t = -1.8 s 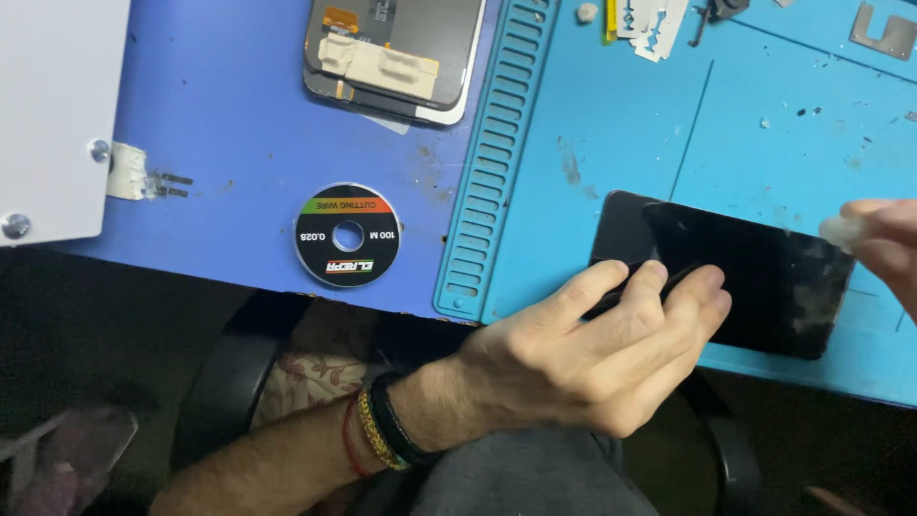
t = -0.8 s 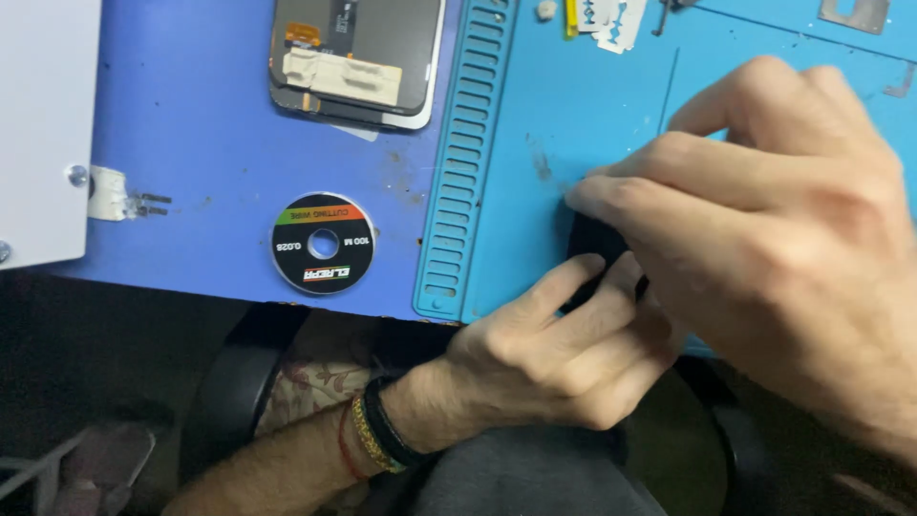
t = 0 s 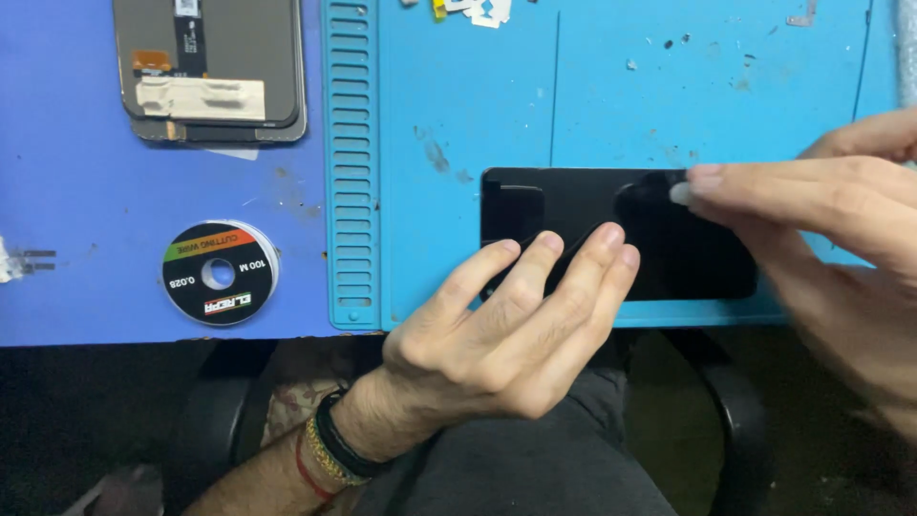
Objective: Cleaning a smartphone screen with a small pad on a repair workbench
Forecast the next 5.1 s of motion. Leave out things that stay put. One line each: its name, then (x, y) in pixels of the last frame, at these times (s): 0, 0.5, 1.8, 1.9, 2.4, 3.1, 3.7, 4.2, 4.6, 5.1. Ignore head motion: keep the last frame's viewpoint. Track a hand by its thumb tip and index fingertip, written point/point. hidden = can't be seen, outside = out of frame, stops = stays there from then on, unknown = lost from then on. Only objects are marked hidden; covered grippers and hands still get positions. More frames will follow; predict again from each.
black smartphone screen: (619, 234) (612, 240) (628, 243) (625, 244) (630, 239) (631, 238) (647, 239) (633, 242) (632, 239) (626, 256)
small white cleaning pad: (681, 193) (625, 196) (634, 211) (635, 213) (751, 165) (657, 209) (677, 188) (693, 172) (704, 161) (696, 264)
left hand: (623, 265)/(630, 249) (616, 278)/(624, 252) (626, 283)/(629, 266) (623, 286)/(630, 264) (627, 272)/(638, 259) (628, 274)/(641, 260) (630, 276)/(650, 259) (626, 280)/(645, 265) (623, 273)/(639, 262) (568, 339)/(525, 189)
right hand: (710, 195)/(695, 175) (677, 197)/(641, 175) (697, 258)/(634, 216) (690, 234)/(647, 194) (767, 178)/(750, 157) (687, 238)/(662, 202) (770, 222)/(712, 180) (692, 230)/(666, 197) (732, 159)/(741, 134) (716, 293)/(714, 258)

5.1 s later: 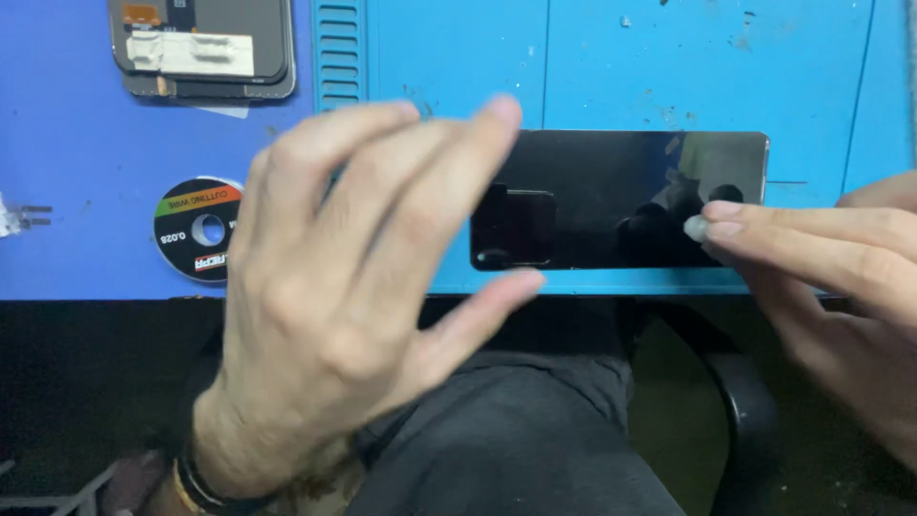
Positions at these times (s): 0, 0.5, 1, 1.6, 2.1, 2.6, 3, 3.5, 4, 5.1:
black smartphone screen: (616, 199) (580, 211) (563, 217) (559, 219) (551, 218) (557, 220) (558, 217) (559, 215) (563, 214) (579, 224)
small white cleaning pad: (695, 228) (656, 215) (622, 204) (554, 240) (595, 206) (580, 200) (611, 222) (515, 249) (578, 282) (656, 264)
left hand: (560, 292)/(513, 128) (536, 271)/(478, 84) (523, 267)/(463, 110) (515, 265)/(472, 143) (519, 272)/(464, 137) (514, 296)/(488, 176) (514, 320)/(483, 176) (511, 319)/(481, 179) (514, 323)/(488, 171) (521, 308)/(491, 182)
right hand: (716, 259)/(714, 220) (622, 281)/(579, 246) (667, 199)/(645, 187) (584, 251)/(569, 217) (639, 220)/(602, 187) (616, 212)/(600, 177) (646, 197)/(634, 175) (556, 260)/(526, 248) (639, 285)/(596, 261) (682, 264)/(662, 250)

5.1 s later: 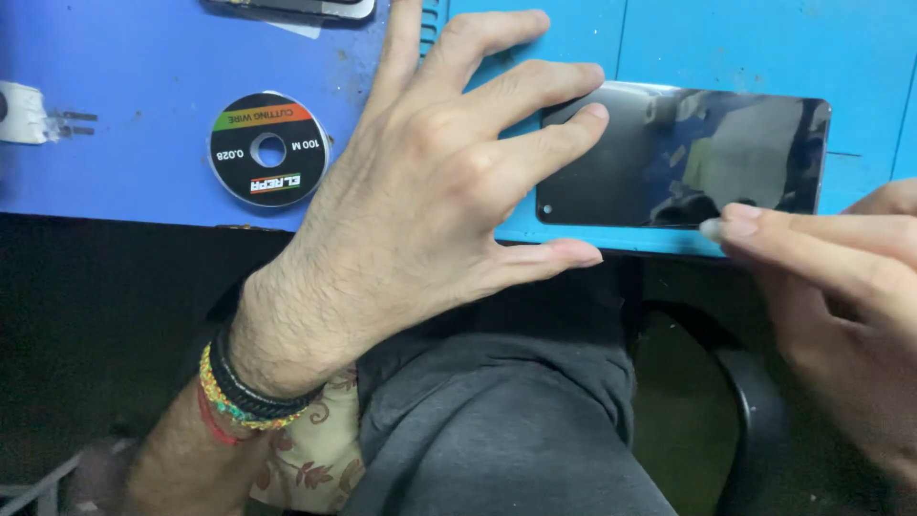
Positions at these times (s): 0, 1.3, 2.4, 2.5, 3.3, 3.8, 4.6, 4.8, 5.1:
black smartphone screen: (681, 156) (753, 149) outside outside (832, 209) (812, 156) (769, 126) stops
small white cleaning pad: (712, 229) (813, 260) (836, 300) (810, 296) (863, 198) (865, 202) (828, 219) (838, 233) (827, 241)
left hand: (589, 258)/(589, 112) (646, 243)/(650, 67) outside outside (659, 264)/(589, 89) (608, 278)/(586, 60) (706, 213)/(696, 64) (706, 202)/(702, 68) (764, 222)/(747, 117)
right hand: (739, 230)/(722, 214) (836, 262)/(838, 252) (870, 342)/(873, 281) (844, 333)/(854, 275) (896, 202)/(870, 190) (901, 199)/(901, 183) (857, 241)/(849, 209) (880, 267)/(864, 225) (855, 286)/(845, 239)

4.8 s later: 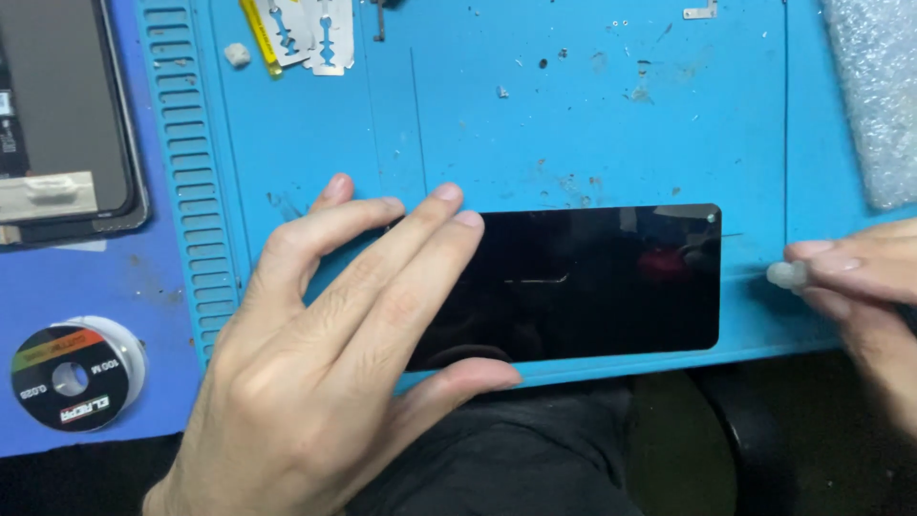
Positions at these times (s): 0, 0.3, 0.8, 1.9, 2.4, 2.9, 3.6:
black smartphone screen: (559, 287) (567, 280) (571, 282) (570, 277) (575, 269) (575, 273) (575, 281)
small white cleaning pad: (785, 274) (781, 277) (723, 261) (775, 221) (787, 211) (800, 200) (729, 222)
left hand: (521, 366)/(473, 229) (580, 391)/(538, 273) (668, 352)/(680, 307) (677, 341)/(682, 305) (673, 335)/(686, 295) (673, 331)/(684, 301) (673, 344)/(685, 307)
right hand: (838, 311)/(811, 264) (820, 328)/(799, 275) (798, 280)/(739, 248) (818, 232)/(775, 209) unknown

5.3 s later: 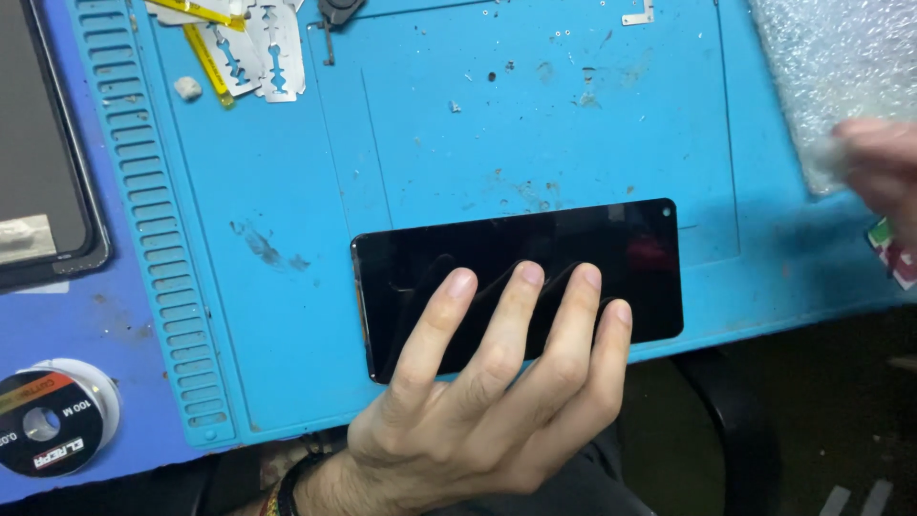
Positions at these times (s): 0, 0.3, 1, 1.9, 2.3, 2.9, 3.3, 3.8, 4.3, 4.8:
black smartphone screen: (519, 290) (520, 285) (507, 296) (498, 304) (503, 302) (511, 305) (512, 305) (522, 303) stops
small white cleaning pad: (827, 153) (787, 167) (655, 212) (542, 219) (562, 215) (586, 231) (609, 218) (640, 215) (669, 212) (696, 210)
left hand: (616, 340)/(618, 308) (615, 339)/(620, 306) (586, 355)/(597, 314) (563, 387)/(584, 321) (566, 389)/(593, 324) (582, 380)/(597, 331) (583, 381)/(602, 332) (590, 392)/(614, 327) (604, 390)/(621, 326) (597, 364)/(610, 327)

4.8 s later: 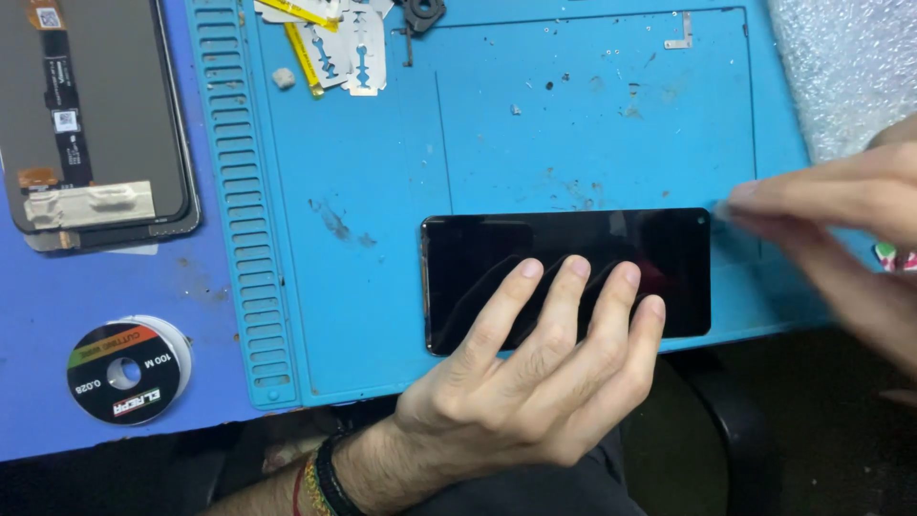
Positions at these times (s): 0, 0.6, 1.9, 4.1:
black smartphone screen: (567, 278) (548, 288) (549, 283) (556, 289)
small white cleaning pad: (722, 211) (542, 230) (560, 228) (679, 208)
left hand: (640, 336)/(652, 304) (610, 368)/(630, 307) (600, 360)/(620, 307) (626, 335)/(631, 307)
right hand: (766, 249)/(728, 178) (586, 225)/(545, 211) (605, 232)/(559, 215) (726, 230)/(685, 172)

